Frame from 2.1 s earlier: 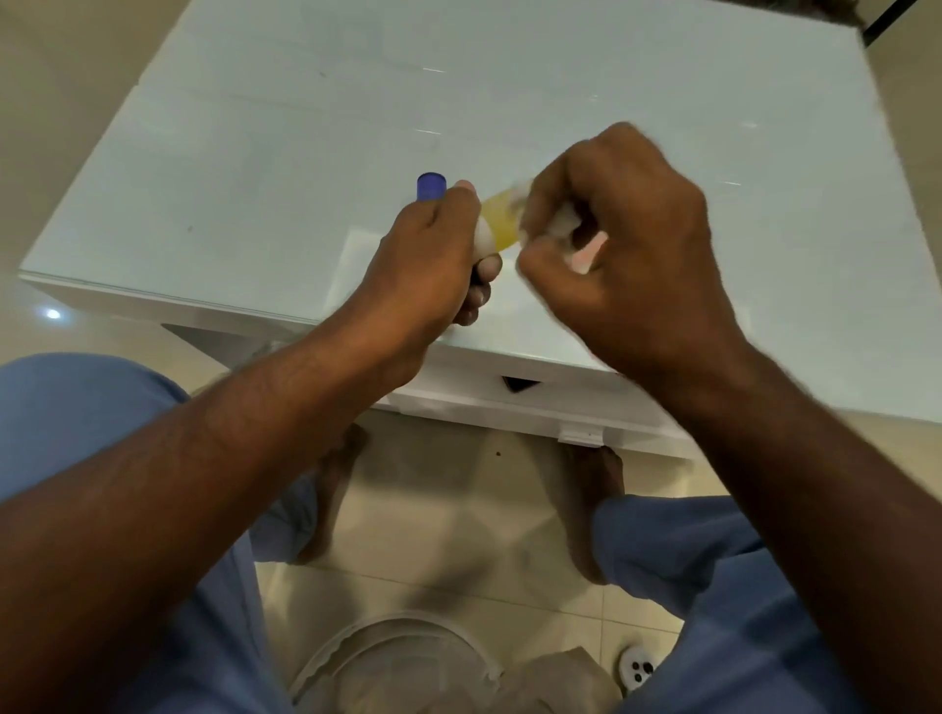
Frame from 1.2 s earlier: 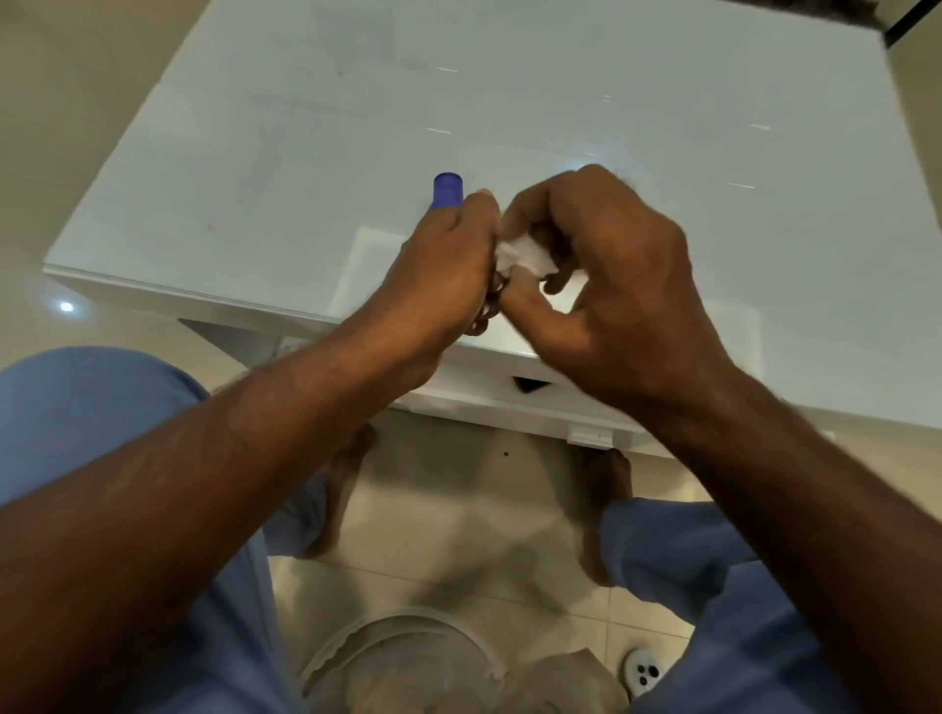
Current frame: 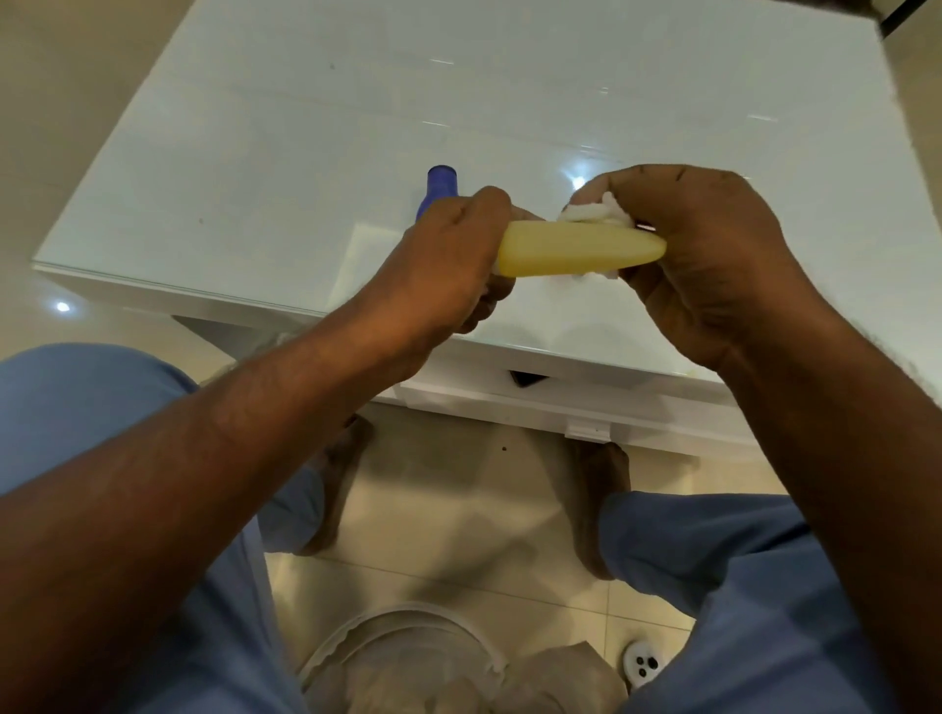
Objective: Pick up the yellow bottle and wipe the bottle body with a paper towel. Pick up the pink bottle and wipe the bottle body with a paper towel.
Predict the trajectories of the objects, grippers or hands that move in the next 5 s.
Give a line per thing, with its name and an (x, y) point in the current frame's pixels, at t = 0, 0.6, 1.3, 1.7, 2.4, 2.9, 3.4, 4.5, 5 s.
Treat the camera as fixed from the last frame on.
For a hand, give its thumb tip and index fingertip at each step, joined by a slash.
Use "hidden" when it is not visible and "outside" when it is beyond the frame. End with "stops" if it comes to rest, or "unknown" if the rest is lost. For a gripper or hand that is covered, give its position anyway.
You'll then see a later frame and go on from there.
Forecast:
yellow bottle with white cap: (565, 247) (549, 248) (557, 253) (559, 254) (581, 219) (538, 223) (521, 245) (523, 227) (527, 208)
pink bottle: (595, 233) (595, 233) (595, 233) (595, 233) (595, 233) (595, 233) (595, 233) (595, 233) (622, 217)
crumpled white paper towel: (598, 215) (522, 212) (536, 215) (599, 220) (620, 169) (644, 159) (630, 185) hidden hidden
left hand: (496, 199)/(535, 223) (473, 181)/(499, 207) (480, 194)/(518, 211) (488, 205)/(533, 216) (532, 219)/(562, 240) (529, 255)/(504, 207) (540, 285)/(533, 231) (519, 311)/(530, 241) (528, 284)/(537, 226)
right hand: (606, 205)/(575, 217) (574, 187)/(515, 202) (584, 184)/(536, 206) (589, 178)/(589, 226) (595, 154)/(590, 171) (667, 152)/(655, 127) (659, 169)/(630, 141) (604, 255)/(575, 198) (599, 268)/(569, 261)

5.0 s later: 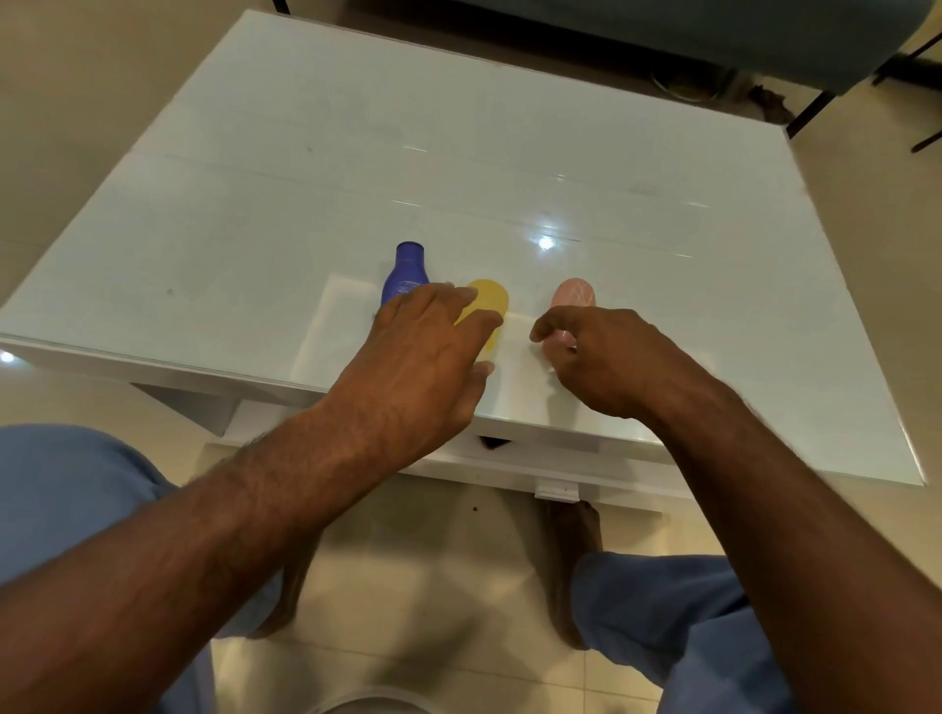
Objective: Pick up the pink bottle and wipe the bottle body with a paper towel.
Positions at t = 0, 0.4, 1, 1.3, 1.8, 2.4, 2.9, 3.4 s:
pink bottle: (571, 305) (480, 291) (487, 265) (515, 258) (502, 295) (519, 248) (530, 283) (474, 353)
crumpled white paper towel: hidden (510, 341) (507, 327) (537, 275) (486, 310) (544, 280) (569, 271) (473, 311)
left hand: (491, 358)/(498, 303) (483, 261)/(498, 277) (453, 297)/(464, 306) (461, 269)/(492, 308) (447, 253)/(479, 304) (446, 250)/(480, 293) (469, 259)/(497, 296) (414, 227)/(482, 270)
right hand: (557, 340)/(530, 332) (516, 313)/(481, 273) (513, 317)/(489, 299) (534, 284)/(530, 251) (490, 321)/(471, 291) (544, 286)/(542, 273) (559, 268)/(554, 255) (470, 332)/(454, 286)

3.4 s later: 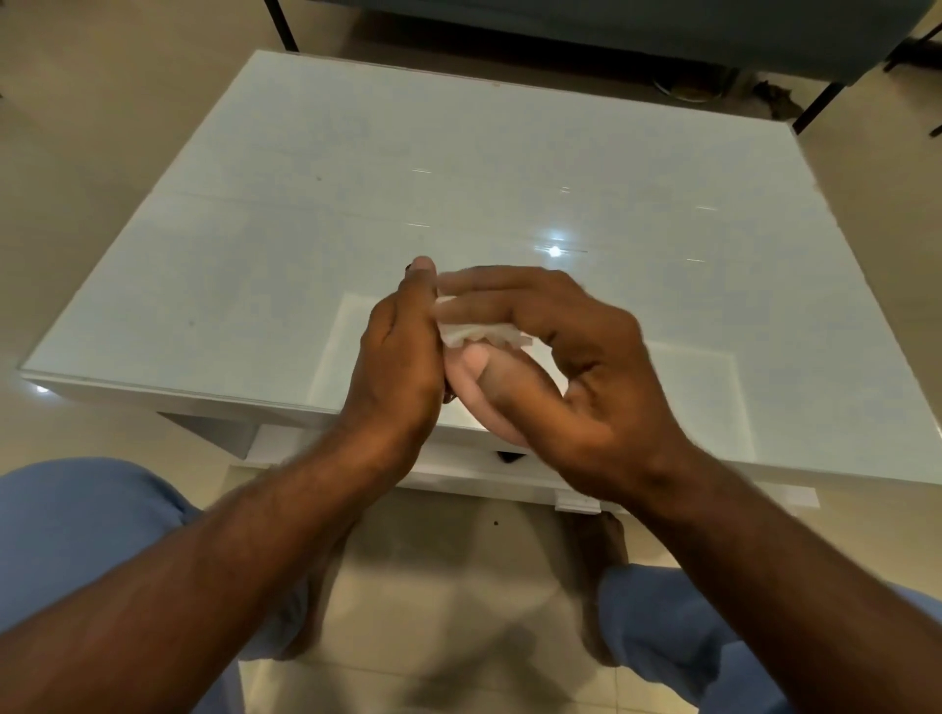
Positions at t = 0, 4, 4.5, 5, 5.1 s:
pink bottle: (474, 390) hidden hidden (475, 317) (481, 317)
crumpled white paper towel: (480, 333) hidden hidden (590, 229) (569, 264)

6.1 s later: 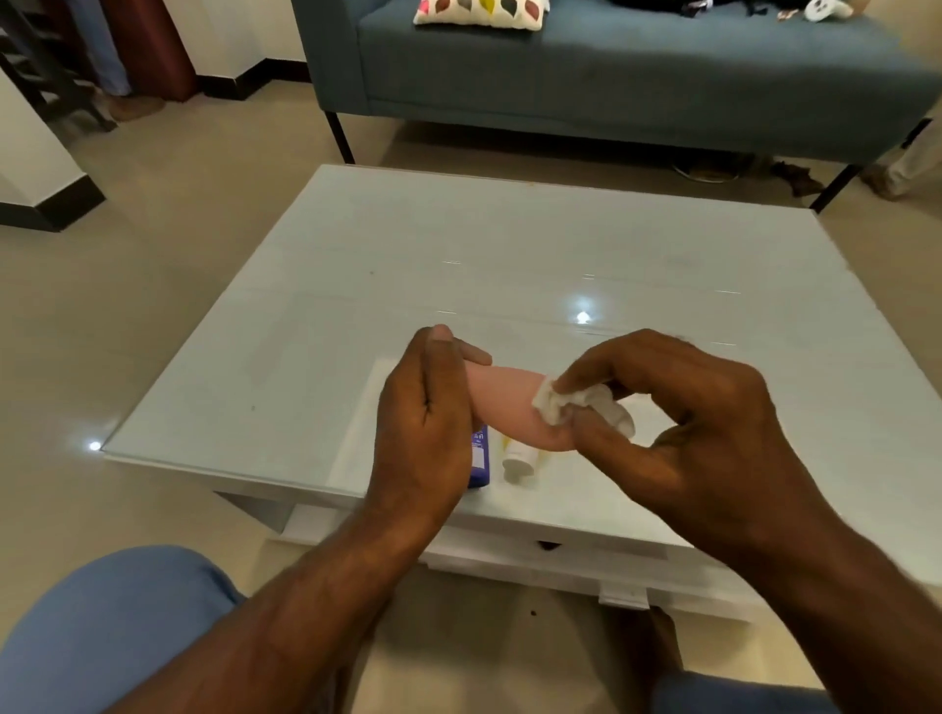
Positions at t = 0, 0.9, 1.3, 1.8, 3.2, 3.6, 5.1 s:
pink bottle: (511, 402) (492, 402) (490, 407) (515, 448) (565, 477) (596, 463) hidden
crumpled white paper towel: (578, 403) (508, 453) (538, 437) (487, 398) (636, 515) (709, 401) (518, 462)
left hand: (444, 329)/(501, 340) (440, 341)/(499, 354) (428, 344)/(464, 364) (435, 350)/(490, 373) (541, 437)/(561, 527) (525, 407)/(552, 490) (507, 418)/(520, 466)
right hand: (575, 409)/(569, 388) (531, 452)/(519, 438) (541, 435)/(530, 419) (502, 478)/(484, 385) (666, 342)/(634, 485) (748, 308)/(693, 370) (529, 424)/(557, 473)

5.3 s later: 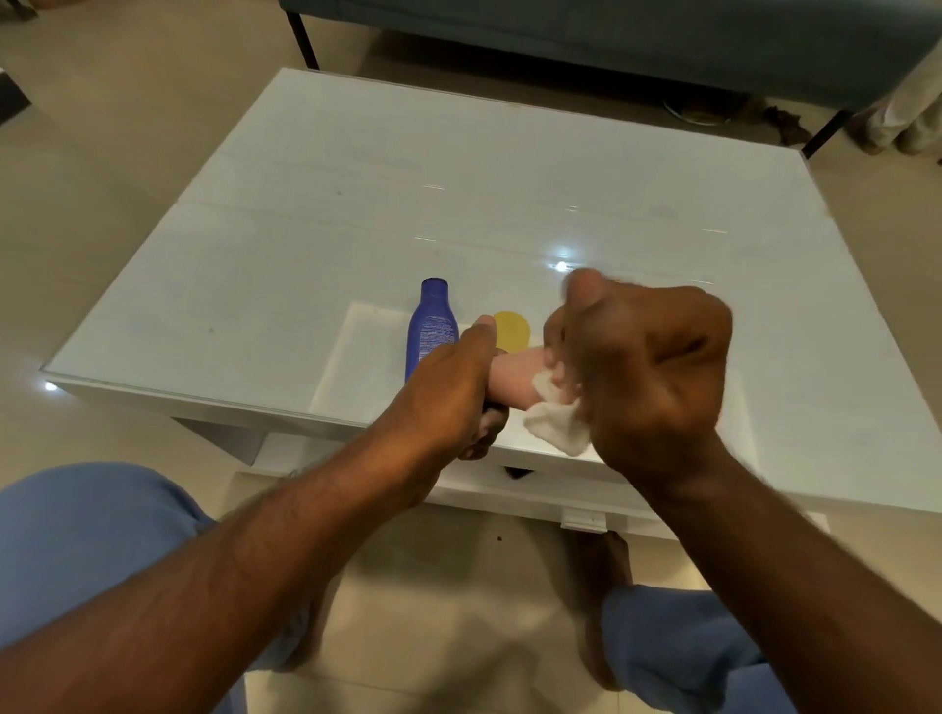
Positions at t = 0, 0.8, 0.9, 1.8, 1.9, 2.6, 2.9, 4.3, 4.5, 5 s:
pink bottle: (520, 378) (539, 394) (527, 379) (514, 368) (512, 366) (536, 359) (513, 360) (559, 358) (557, 355) (507, 319)
crumpled white paper towel: (559, 420) (535, 353) (525, 344) (524, 339) (509, 346) (577, 299) (546, 324) (646, 318) (609, 305) (554, 295)
left hand: (490, 318)/(505, 385) (486, 303)/(500, 368) (481, 298)/(498, 373) (474, 283)/(505, 363) (479, 290)/(518, 388) (483, 296)/(490, 343) (480, 293)/(507, 357) (491, 288)/(477, 325) (490, 286)/(508, 342) (458, 276)/(489, 337)
right hand: (568, 282)/(586, 394) (527, 305)/(506, 339) (522, 298)/(502, 342) (506, 328)/(497, 323) (521, 305)/(527, 342) (573, 291)/(566, 264) (512, 313)/(511, 321) (636, 253)/(632, 264) (617, 320)/(608, 247) (563, 288)/(547, 264)

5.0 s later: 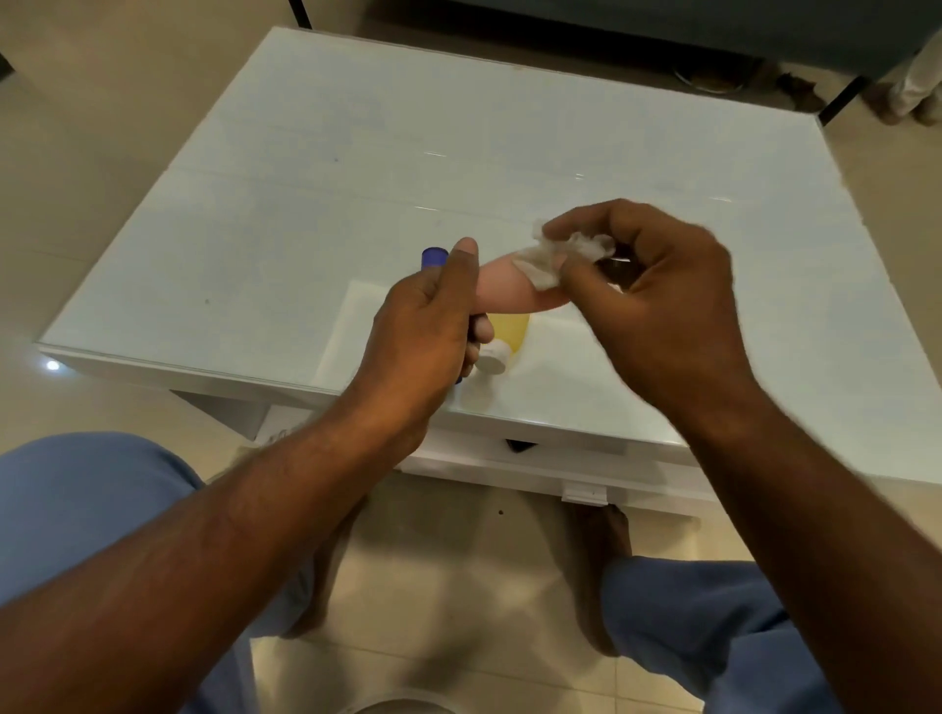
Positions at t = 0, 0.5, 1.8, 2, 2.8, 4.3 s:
pink bottle: (511, 286) (527, 296) (521, 309) (496, 303) (500, 318) (492, 276)
crumpled white paper towel: (559, 259) (590, 282) (582, 291) (526, 320) (540, 311) (505, 280)
left hand: (460, 240)/(491, 305) (480, 248)/(497, 309) (480, 269)/(487, 315) (477, 266)/(506, 311) (484, 276)/(493, 319) (469, 264)/(511, 327)
right hand: (569, 252)/(552, 226) (570, 280)/(560, 252) (571, 289)/(566, 257) (505, 320)/(506, 284) (538, 310)/(527, 292) (521, 287)/(525, 265)

